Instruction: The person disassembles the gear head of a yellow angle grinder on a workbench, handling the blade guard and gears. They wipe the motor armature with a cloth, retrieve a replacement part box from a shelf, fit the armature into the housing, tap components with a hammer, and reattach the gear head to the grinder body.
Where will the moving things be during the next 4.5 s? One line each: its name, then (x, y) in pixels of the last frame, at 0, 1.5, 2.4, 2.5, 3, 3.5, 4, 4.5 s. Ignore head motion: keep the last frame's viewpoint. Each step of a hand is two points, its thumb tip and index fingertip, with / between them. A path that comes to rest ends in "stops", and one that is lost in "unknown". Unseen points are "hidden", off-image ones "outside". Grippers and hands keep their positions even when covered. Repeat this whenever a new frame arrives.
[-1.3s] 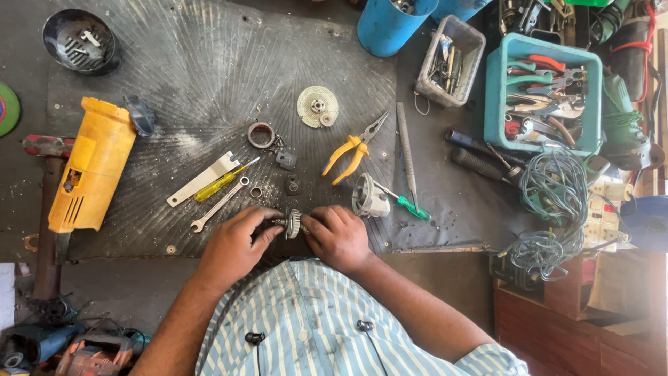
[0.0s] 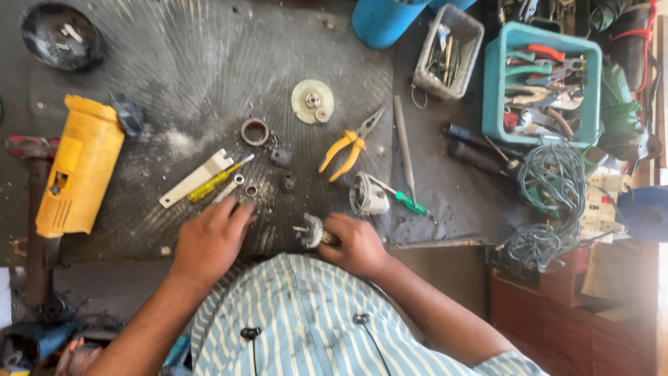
old motor armature with cream fan: (322, 235) (274, 255) outside outside outside (161, 315) (250, 253) (168, 223)
grey notched metal bearing plate: (309, 231) (271, 251) outside outside outside (166, 311) (253, 251) (182, 217)
small round ball bearing: hidden (270, 251) outside outside outside (167, 311) (254, 251) hidden
left hand: (254, 219)/(251, 203) (284, 284)/(237, 204) outside outside outside (30, 296)/(17, 273) (37, 223)/(15, 209) outside
right hand: (323, 247)/(333, 238) (288, 280)/(275, 230) outside outside outside (128, 339)/(149, 295) (226, 273)/(235, 238) (144, 247)/(171, 204)

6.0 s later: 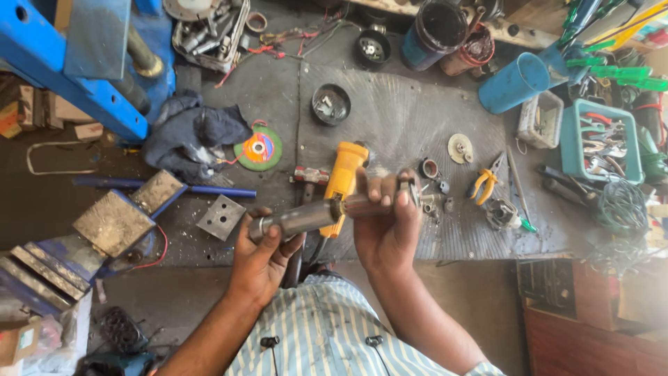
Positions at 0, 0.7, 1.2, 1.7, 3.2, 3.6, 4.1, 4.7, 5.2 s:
old motor armature with cream fan: (371, 205) (385, 241) (413, 240) (363, 227) (275, 245) (278, 241) (278, 241) (281, 238) (284, 244)
grey notched metal bearing plate: (411, 196) (399, 241) (426, 238) (381, 227) (275, 241) (278, 238) (278, 240) (281, 236) (283, 243)
small round ball bearing: hidden (401, 241) (428, 238) (384, 227) (276, 242) (278, 238) (278, 240) (282, 237) (285, 244)
long silver steel tube: (295, 220) (260, 107) stops
wide dark steel pipe sleeve: (129, 92) (117, 54) (175, 101) (289, 236) hidden hidden hidden hidden hidden
red-headed hammer with dark handle: (306, 204) (306, 204) (306, 204) (306, 204) (308, 220) (302, 212) (347, 225) (362, 259) (367, 261)
left hand: (272, 229)/(266, 212) (177, 88)/(127, 62) (186, 139)/(205, 122) (280, 274)/(289, 257) (303, 245)/(282, 217) (306, 236)/(286, 217) (302, 245)/(282, 216) (304, 245)/(286, 218) (309, 254)/(284, 216)
right hand: (403, 199)/(403, 182) (370, 247)/(385, 225) (399, 245)/(411, 225) (354, 252)/(361, 213) (299, 279)/(317, 278) (284, 268)/(274, 270) (330, 265)/(334, 243) (374, 296)/(377, 274) (371, 292)/(377, 276)

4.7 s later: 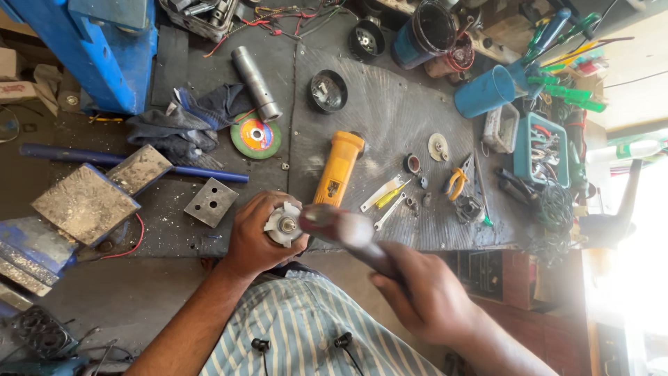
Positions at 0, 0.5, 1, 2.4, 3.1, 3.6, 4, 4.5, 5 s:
grey notched metal bearing plate: (286, 225) (289, 232) (283, 231) (279, 230) (282, 232) (382, 257) (412, 241) (434, 224) (431, 221)
small round ball bearing: (287, 226) (291, 232) (285, 232) (282, 233) (306, 227) (407, 254) (436, 237) (439, 228) (450, 239)
red-headed hammer with dark handle: (365, 249) (370, 251) (360, 255) (386, 206) (281, 188) stops
left hand: (310, 234)/(293, 205) (315, 243)/(292, 203) (312, 240)/(282, 212) (309, 248)/(274, 199) (317, 250)/(300, 215) (396, 274)/(401, 246) (431, 241)/(424, 231) (427, 236)/(423, 232) (423, 246)/(415, 231)
right hand: (386, 285)/(387, 263) (381, 281)/(387, 265) (374, 287)/(380, 271) (376, 242)/(376, 225) (327, 238)/(311, 210) (390, 263)/(382, 251) (427, 245)/(419, 240) (450, 235)/(454, 217) (449, 248)/(456, 234)

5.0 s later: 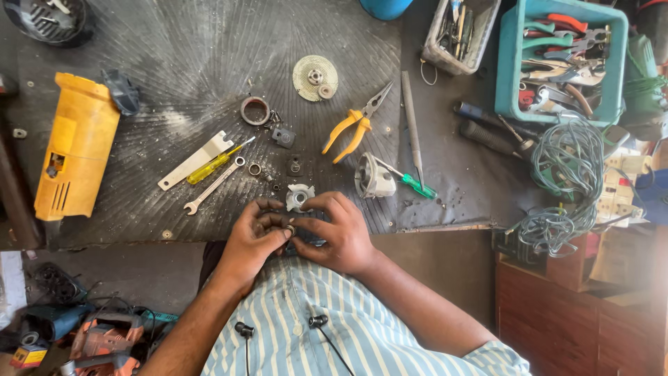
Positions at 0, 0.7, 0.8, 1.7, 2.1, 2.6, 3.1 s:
small round ball bearing: (290, 230) (293, 238) (293, 239) (252, 209) hidden hidden hidden
left hand: (286, 233)/(282, 210) (288, 234)/(281, 205) (288, 235)/(282, 206) (209, 283)/(199, 244) outside outside outside
right hand: (299, 241)/(297, 221) (299, 249)/(296, 226) (301, 250)/(298, 229) (259, 247)/(249, 222) (23, 311)/(2, 292) outside outside

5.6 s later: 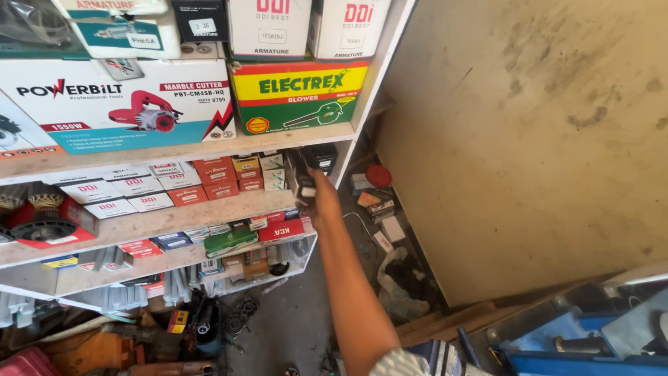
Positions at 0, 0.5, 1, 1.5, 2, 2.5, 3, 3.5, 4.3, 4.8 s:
black cardboard spare-part box: (303, 178) (307, 221) outside outside outside outside outside outside outside outside
right hand: (309, 165)/(303, 168) (316, 230)/(315, 222) outside outside unknown

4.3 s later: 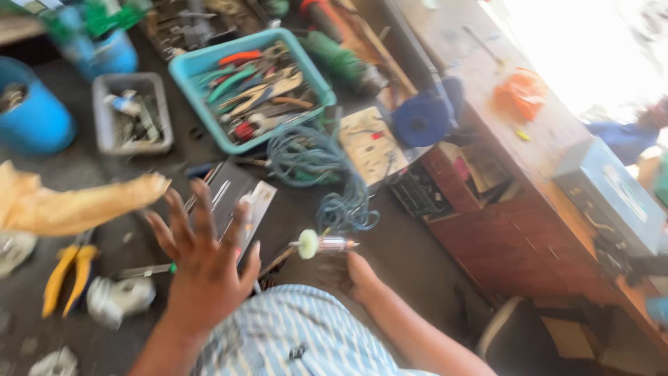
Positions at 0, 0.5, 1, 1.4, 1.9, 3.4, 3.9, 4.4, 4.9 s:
brown wrapping paper: (73, 204) (108, 128) hidden hidden hidden hidden hidden hidden hidden
new red-striped armature with pale fan: (326, 244) (342, 274) (331, 317) outside outside hidden hidden hidden outside
left hand: (242, 236)/(218, 196) (272, 252)/(280, 228) (289, 317)/(307, 289) outside outside unknown
right hand: (331, 238)/(317, 242) (341, 257)/(331, 254) (409, 295)/(348, 307) outside outside outside outside outside outside

